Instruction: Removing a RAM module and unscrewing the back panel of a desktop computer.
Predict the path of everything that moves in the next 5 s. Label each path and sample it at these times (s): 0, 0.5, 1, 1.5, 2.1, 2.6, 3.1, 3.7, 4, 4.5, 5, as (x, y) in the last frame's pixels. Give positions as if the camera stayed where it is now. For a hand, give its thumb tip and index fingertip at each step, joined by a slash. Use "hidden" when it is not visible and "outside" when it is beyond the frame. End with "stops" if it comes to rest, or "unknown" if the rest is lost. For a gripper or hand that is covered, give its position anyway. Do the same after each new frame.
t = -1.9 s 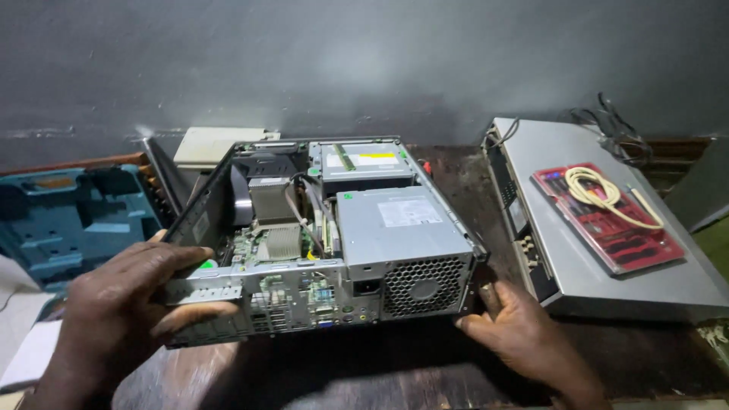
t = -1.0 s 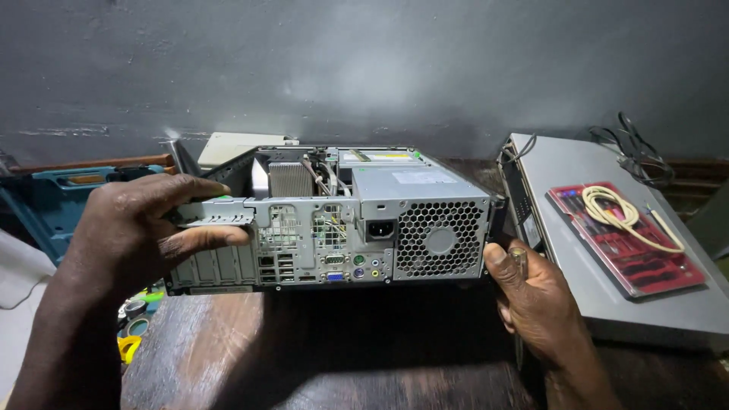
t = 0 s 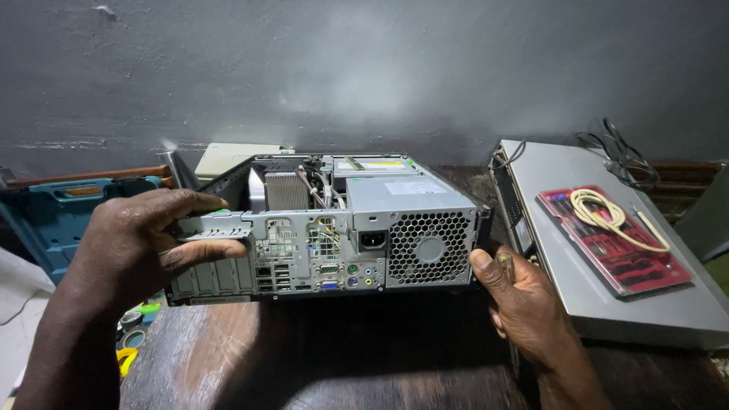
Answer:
open desktop computer case: (330, 231) (331, 232) (329, 228) (334, 238) (404, 249) (391, 197) (362, 172) (366, 164) (355, 161) (362, 166) (361, 171)
clear-handled screwdriver: (508, 287) (508, 289) (507, 280) (512, 290) (578, 317) (563, 256) (535, 222) (522, 214) (518, 203) (530, 220) (604, 253)
left hand: (234, 259)/(218, 206) (234, 258)/(219, 205) (233, 250)/(221, 199) (240, 262)/(227, 219) (321, 301)/(294, 246) (309, 199)/(293, 153) (281, 165)/(264, 127) (283, 146)/(254, 115) (336, 177)/(288, 114) (418, 228)/(362, 116) (417, 228)/(359, 123)
right hand: (475, 253)/(502, 285) (475, 252)/(500, 284) (477, 246)/(498, 276) (480, 260)/(502, 290) (541, 293)/(573, 336) (539, 211)/(556, 253) (506, 187)/(518, 212) (497, 175)/(504, 201) (493, 175)/(500, 197) (517, 172)/(514, 198) (628, 224)/(600, 218)

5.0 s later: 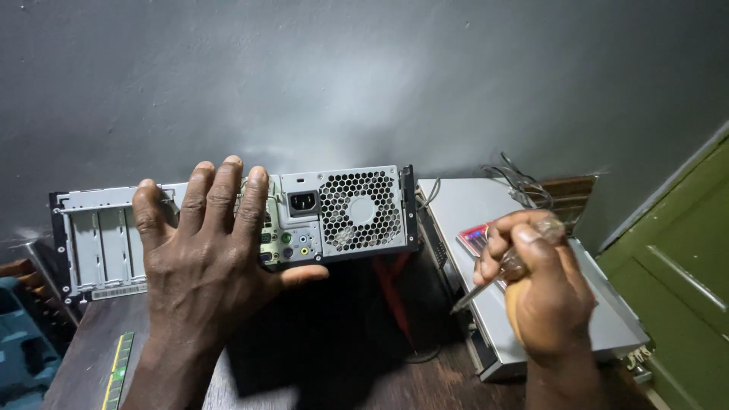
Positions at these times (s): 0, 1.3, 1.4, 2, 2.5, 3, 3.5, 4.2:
open desktop computer case: (264, 222) (247, 221) (244, 221) (246, 222) (257, 226) (248, 223) (244, 222) (236, 224)
clear-handled screwdriver: (510, 268) (403, 256) (398, 258) (395, 266) (383, 274) (369, 277) (343, 284) (340, 280)
left hand: (334, 276)/(256, 174) (330, 267)/(247, 176) (328, 268)/(246, 176) (331, 269)/(246, 177) (334, 269)/(250, 180) (332, 269)/(247, 179) (328, 273)/(245, 178) (321, 275)/(237, 180)
right hand: (520, 235)/(498, 235) (410, 257)/(460, 221) (406, 259)/(455, 227) (403, 267)/(452, 243) (365, 275)/(419, 247) (362, 274)/(403, 248) (370, 319)/(386, 312) (362, 315)/(357, 255)

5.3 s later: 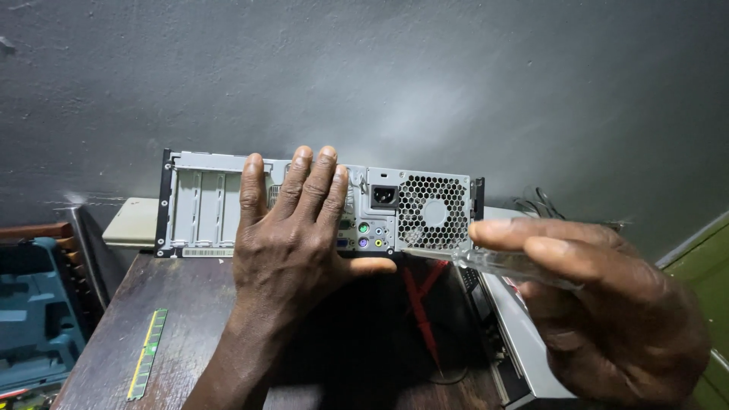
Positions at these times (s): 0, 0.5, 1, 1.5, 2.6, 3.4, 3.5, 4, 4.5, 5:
open desktop computer case: (336, 208) (335, 210) (334, 211) (335, 211) (325, 210) (318, 202) stops
clear-handled screwdriver: (496, 263) (498, 255) (489, 271) (494, 259) (500, 262) (510, 254) (510, 249) (507, 218) (495, 255) (488, 271)
left hand: (406, 269)/(341, 169) (407, 272)/(341, 169) (408, 274)/(342, 170) (409, 274)/(342, 172) (405, 263)/(379, 182) (395, 251)/(388, 246) (394, 252)/(390, 251) (390, 240)/(393, 247) (398, 242)/(383, 235) (402, 242)/(383, 235)
right hand: (542, 299)/(527, 242) (544, 313)/(549, 244) (520, 307)/(545, 283) (566, 283)/(579, 260) (543, 307)/(564, 257) (544, 282)/(630, 266) (527, 271)/(618, 249) (523, 207)/(608, 186) (500, 266)/(542, 242) (510, 266)/(534, 252)

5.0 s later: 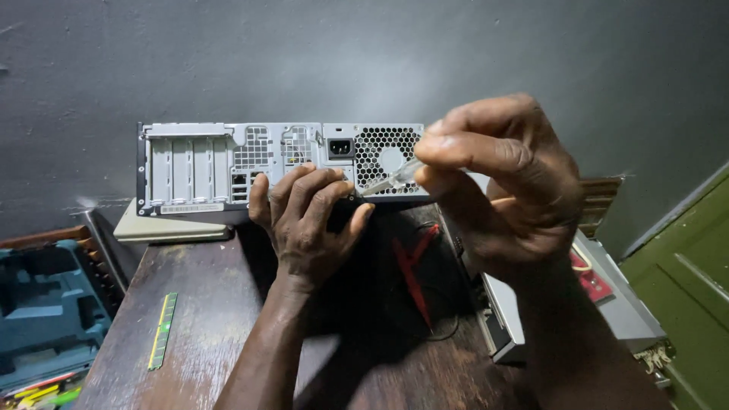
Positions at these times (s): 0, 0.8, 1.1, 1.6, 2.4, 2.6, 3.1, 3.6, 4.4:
clear-handled screwdriver: (401, 177) (429, 173) (446, 167) (524, 169) (520, 161) (519, 162) (509, 171) (501, 165) (508, 174)
right hand: (423, 173)/(431, 150) (440, 180)/(457, 138) (464, 162)/(488, 123) (547, 154)/(596, 120) (542, 135)/(592, 110) (528, 127)/(595, 122) (499, 144)/(546, 146) (495, 152)/(514, 157) (532, 174)/(528, 155)

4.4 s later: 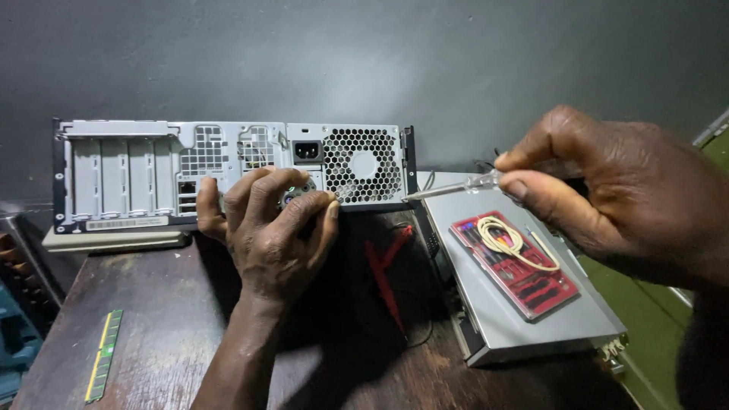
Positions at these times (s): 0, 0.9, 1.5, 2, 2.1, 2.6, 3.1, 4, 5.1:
left hand: (335, 190)/(326, 201) (335, 200)/(327, 201) (347, 205)/(319, 202) (347, 206)/(316, 207) stops
right hand: (515, 182)/(509, 161) (504, 193)/(486, 146) (492, 196)/(516, 113) (497, 170)/(515, 109) (505, 160)/(509, 115) (502, 189)/(497, 140) (498, 154)/(518, 118) (498, 214)/(491, 180) (498, 187)/(515, 131)

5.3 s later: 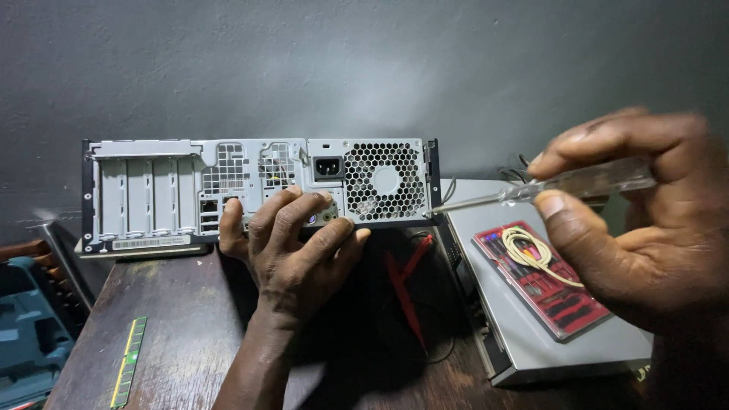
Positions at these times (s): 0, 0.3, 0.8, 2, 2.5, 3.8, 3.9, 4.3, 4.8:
open desktop computer case: (265, 191) (265, 192) (262, 193) (270, 190) (286, 190) (290, 201) (291, 202) (284, 198) (264, 192)
clear-handled screwdriver: (538, 190) (538, 186) (543, 185) (580, 273) (507, 382) (483, 409) (470, 401) outside hidden
small silver screw: (427, 214) (428, 212) (425, 208) (449, 273) (425, 374) (426, 377) (426, 376) hidden hidden
left hand: (369, 225)/(345, 230) (364, 223)/(346, 231) (367, 224)/(345, 229) (366, 219)/(343, 221) (370, 213)/(347, 220) (367, 211)/(344, 222) (367, 210)/(344, 221) (366, 218)/(343, 225) (369, 226)/(347, 228)
right hand: (550, 193)/(590, 142) (550, 186)/(592, 141) (555, 184)/(603, 148) (608, 276)/(650, 249) (534, 387)/(551, 371) outside/(482, 402) outside/(457, 382) (429, 382)/(427, 375) (432, 388)/(426, 378)

